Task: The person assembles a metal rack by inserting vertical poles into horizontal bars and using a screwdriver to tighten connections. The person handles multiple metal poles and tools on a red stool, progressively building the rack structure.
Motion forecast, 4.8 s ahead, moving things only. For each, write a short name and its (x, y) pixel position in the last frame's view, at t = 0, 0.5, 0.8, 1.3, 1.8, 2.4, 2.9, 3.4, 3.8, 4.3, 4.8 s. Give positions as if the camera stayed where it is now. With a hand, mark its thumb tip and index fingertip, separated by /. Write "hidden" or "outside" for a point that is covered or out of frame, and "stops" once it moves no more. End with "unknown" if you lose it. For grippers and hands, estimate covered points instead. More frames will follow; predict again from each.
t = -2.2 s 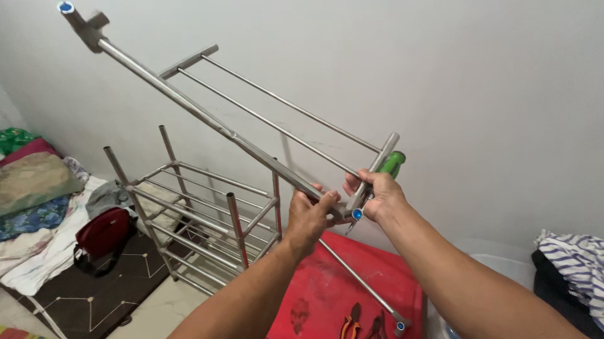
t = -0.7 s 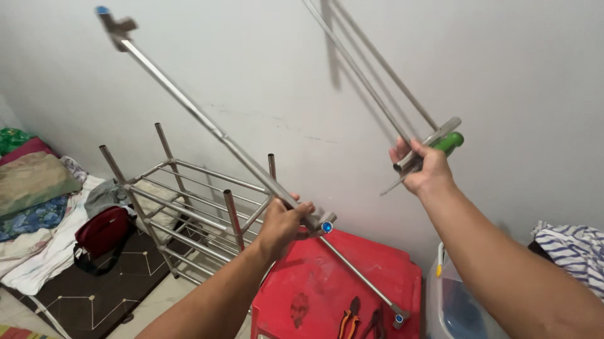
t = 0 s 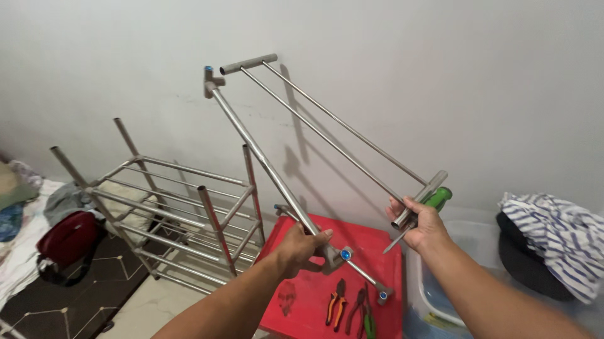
steel pole with blue-capped connectors: (268, 168) (305, 198) (330, 225) (335, 250) (328, 253) (325, 253) (339, 259) stops
green-handled screwdriver: (425, 211) (449, 243) (450, 243) (430, 257) (419, 260) (414, 264) (433, 262) (464, 259) (489, 253) (477, 236) (461, 229)
short steel end tube: (420, 199) (446, 229) (447, 230) (427, 247) (414, 250) (411, 254) (427, 253) (458, 242) (479, 232) (463, 214) (446, 205)
short steel end tube: (249, 64) (277, 91) (286, 108) (292, 139) hidden hidden (288, 147) (271, 101) (243, 72) (126, 54) (72, 44)
thin steel rod: (343, 123) (367, 149) (368, 158) (361, 183) (357, 186) (354, 194) (359, 189) (365, 159) (363, 137) (312, 120) (286, 111)
thin steel rod: (324, 136) (345, 160) (348, 171) (342, 192) (338, 195) (336, 201) (340, 199) (341, 173) (335, 156) (281, 150) (259, 149)
left hand: (330, 231)/(325, 237) (357, 263)/(351, 278) (363, 269)/(361, 284) (366, 284)/(367, 301) (362, 278)/(359, 285) (358, 282)/(360, 286) (358, 277)/(355, 275) (400, 207)/(393, 204) (408, 187)/(384, 178) (391, 174)/(369, 145) (373, 160)/(350, 133)
right hand: (406, 199)/(407, 199) (430, 228)/(430, 227) (432, 230)/(432, 229) (414, 245)/(411, 244) (404, 248)/(401, 247) (403, 253)/(401, 250) (415, 252)/(412, 250) (445, 243)/(442, 242) (465, 237)/(463, 234) (457, 220)/(448, 219) (446, 204)/(436, 213)

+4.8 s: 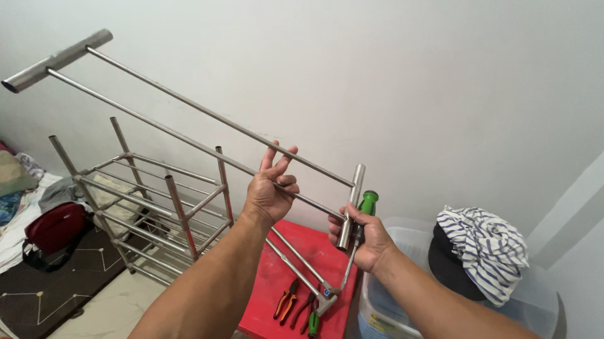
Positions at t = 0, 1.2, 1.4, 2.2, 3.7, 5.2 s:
green-handled screwdriver: (361, 226) (392, 197) (384, 199) (378, 199) (386, 195) (378, 203)
short steel end tube: (351, 206) (377, 214) (371, 220) (368, 220) (373, 217) (361, 196)
short steel end tube: (59, 60) (69, 125) (52, 127) (44, 168) (55, 120) (34, 141)
thin steel rod: (223, 120) (235, 152) (228, 156) (228, 177) (230, 152) (212, 154)
thin steel rod: (198, 146) (226, 188) (216, 191) (228, 216) (214, 184) (200, 181)
left hand: (285, 162)/(276, 141) (149, 139)/(163, 141) (121, 135)/(146, 131) (32, 164)/(72, 164) (173, 141)/(187, 126) (164, 152)/(168, 133)
right hand: (350, 204)/(344, 212) (373, 190)/(371, 189) (368, 195)/(365, 193) (363, 196)/(359, 194) (369, 190)/(364, 193) (360, 197)/(357, 198)

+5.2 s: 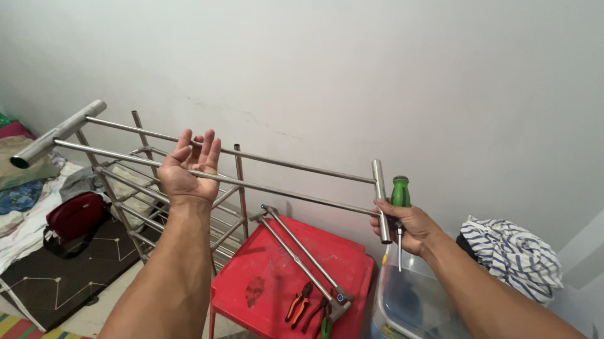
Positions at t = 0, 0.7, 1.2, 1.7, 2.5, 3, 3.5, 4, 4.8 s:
green-handled screwdriver: (400, 209) (395, 214) (390, 214) (391, 212) (387, 214) stops
short steel end tube: (381, 202) (378, 207) (375, 206) (377, 205) (373, 209) (375, 203) (370, 202) stops
short steel end tube: (60, 133) (61, 138) (57, 125) (56, 124) (57, 120) (54, 134) (50, 109) (52, 113) (45, 119)
thin steel rod: (232, 152) (232, 158) (226, 150) (229, 148) (227, 150) (226, 153) (221, 142) (222, 143) (218, 148)
thin steel rod: (219, 179) (219, 183) (211, 175) (210, 175) (210, 175) (209, 178) (205, 169) stops
left hand: (184, 148)/(189, 129) (190, 154)/(194, 135) (250, 166)/(240, 141) (265, 180)/(258, 146) (260, 181)/(251, 146) (255, 178)/(244, 145) (251, 173)/(240, 137) (248, 174)/(236, 138) (247, 176)/(235, 141)
right hand: (381, 202)/(378, 203) (379, 206)/(376, 209) (374, 204)/(369, 210) (375, 199)/(374, 206) (371, 204)/(368, 207) (374, 197)/(369, 202) (367, 205)/(367, 202) (368, 208)/(364, 200) (365, 206)/(367, 206)

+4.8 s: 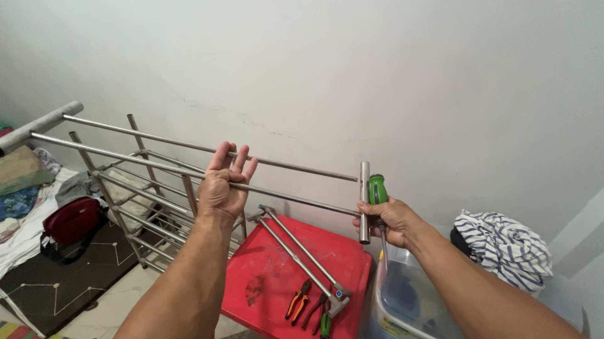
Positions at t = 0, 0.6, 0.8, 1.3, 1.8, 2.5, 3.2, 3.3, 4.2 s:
green-handled screwdriver: (380, 207) (383, 209) (382, 209) (381, 208) (381, 209) (382, 209) (414, 208) (416, 212) (366, 225)
short steel end tube: (364, 202) (367, 205) (367, 202) (366, 198) (363, 201) (365, 202) (399, 200) (401, 204) (351, 219)
short steel end tube: (40, 125) (42, 125) (41, 128) (30, 116) (35, 113) (37, 127) hidden hidden (121, 113)
thin steel rod: (212, 151) (214, 150) (213, 149) (208, 143) (210, 143) (211, 149) (158, 155) (148, 154) (245, 184)
thin steel rod: (198, 175) (200, 175) (200, 175) (193, 169) (195, 169) (197, 175) (158, 180) (150, 180) (230, 202)
left hand: (242, 177)/(229, 143) (243, 178)/(230, 142) (242, 177)/(230, 141) (239, 172)/(225, 136) (240, 173)/(228, 136) (242, 176)/(229, 142) (201, 174)/(185, 145) (180, 169)/(169, 145) (260, 216)/(260, 185)
right hand: (360, 204)/(362, 204) (365, 206)/(361, 205) (365, 201)/(362, 204) (365, 205)/(361, 200) (364, 212)/(358, 201) (366, 209)/(360, 203) (390, 206)/(387, 203) (400, 209)/(396, 205) (354, 229)/(356, 223)

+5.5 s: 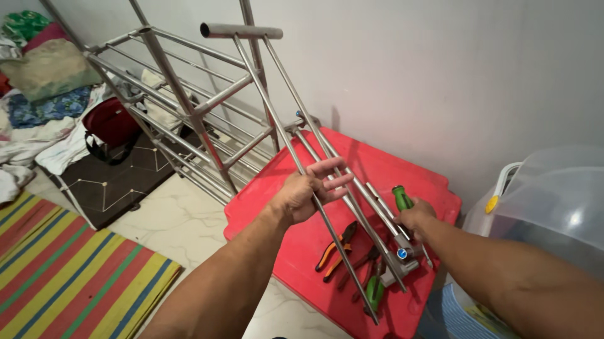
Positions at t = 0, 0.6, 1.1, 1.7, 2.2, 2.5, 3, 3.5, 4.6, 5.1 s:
green-handled screwdriver: (410, 216) (465, 154) outside outside outside outside outside outside outside outside
short steel end tube: (242, 32) outside outside hidden outside outside outside outside outside outside
thin steel rod: (332, 149) (338, 114) (398, 20) outside outside outside outside outside outside outside
thin steel rod: (302, 171) (297, 140) (346, 116) (363, 56) outside outside outside (318, 12) (480, 40) (492, 91)
left hand: (324, 192)/(340, 163) (331, 163)/(349, 116) (412, 126)/(430, 37) (454, 98)/(437, 48) (458, 22)/(454, 5) (344, 95)/(346, 79) outside outside unknown
right hand: (395, 219)/(402, 207) (433, 157)/(448, 140) outside outside (285, 15)/outside (326, 19)/outside (400, 22)/outside (418, 64)/outside outside outside

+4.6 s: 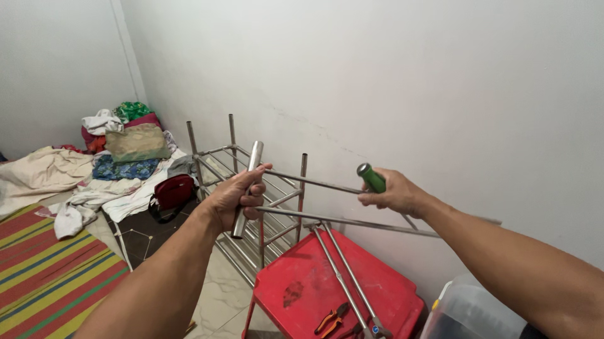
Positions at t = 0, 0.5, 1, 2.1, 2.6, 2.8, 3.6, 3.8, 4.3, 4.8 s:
green-handled screwdriver: (381, 189) (383, 184) (382, 182) (381, 187) (392, 189) (389, 190) (404, 193) (406, 193) (404, 191) (411, 196)
short steel end tube: (247, 188) (247, 194) (244, 195) (227, 198) (216, 203) (214, 204) (202, 207) (202, 208) (201, 209) (186, 208)
thin steel rod: (380, 195) (386, 189) (385, 188) (369, 193) (363, 192) (362, 194) (351, 197) (352, 197) (352, 193) (366, 195)
thin steel rod: (368, 224) (371, 233) (371, 231) (354, 217) (349, 225) (348, 226) (336, 229) (338, 235) (337, 236) (306, 232)
left hand: (261, 168)/(269, 167) (259, 174)/(269, 171) (257, 174)/(266, 173) (239, 179)/(247, 179) (228, 182)/(236, 184) (225, 182)/(228, 189) (212, 186)/(213, 193) (214, 187)/(216, 194) (213, 187)/(218, 193) (199, 187)/(213, 188)
right hand: (361, 199)/(367, 193) (360, 190)/(372, 188) (358, 188)/(371, 187) (365, 201)/(375, 192) (368, 197)/(382, 192) (365, 197)/(379, 195) (382, 201)/(394, 197) (384, 201)/(395, 197) (382, 202)/(395, 197) (389, 201)/(399, 201)

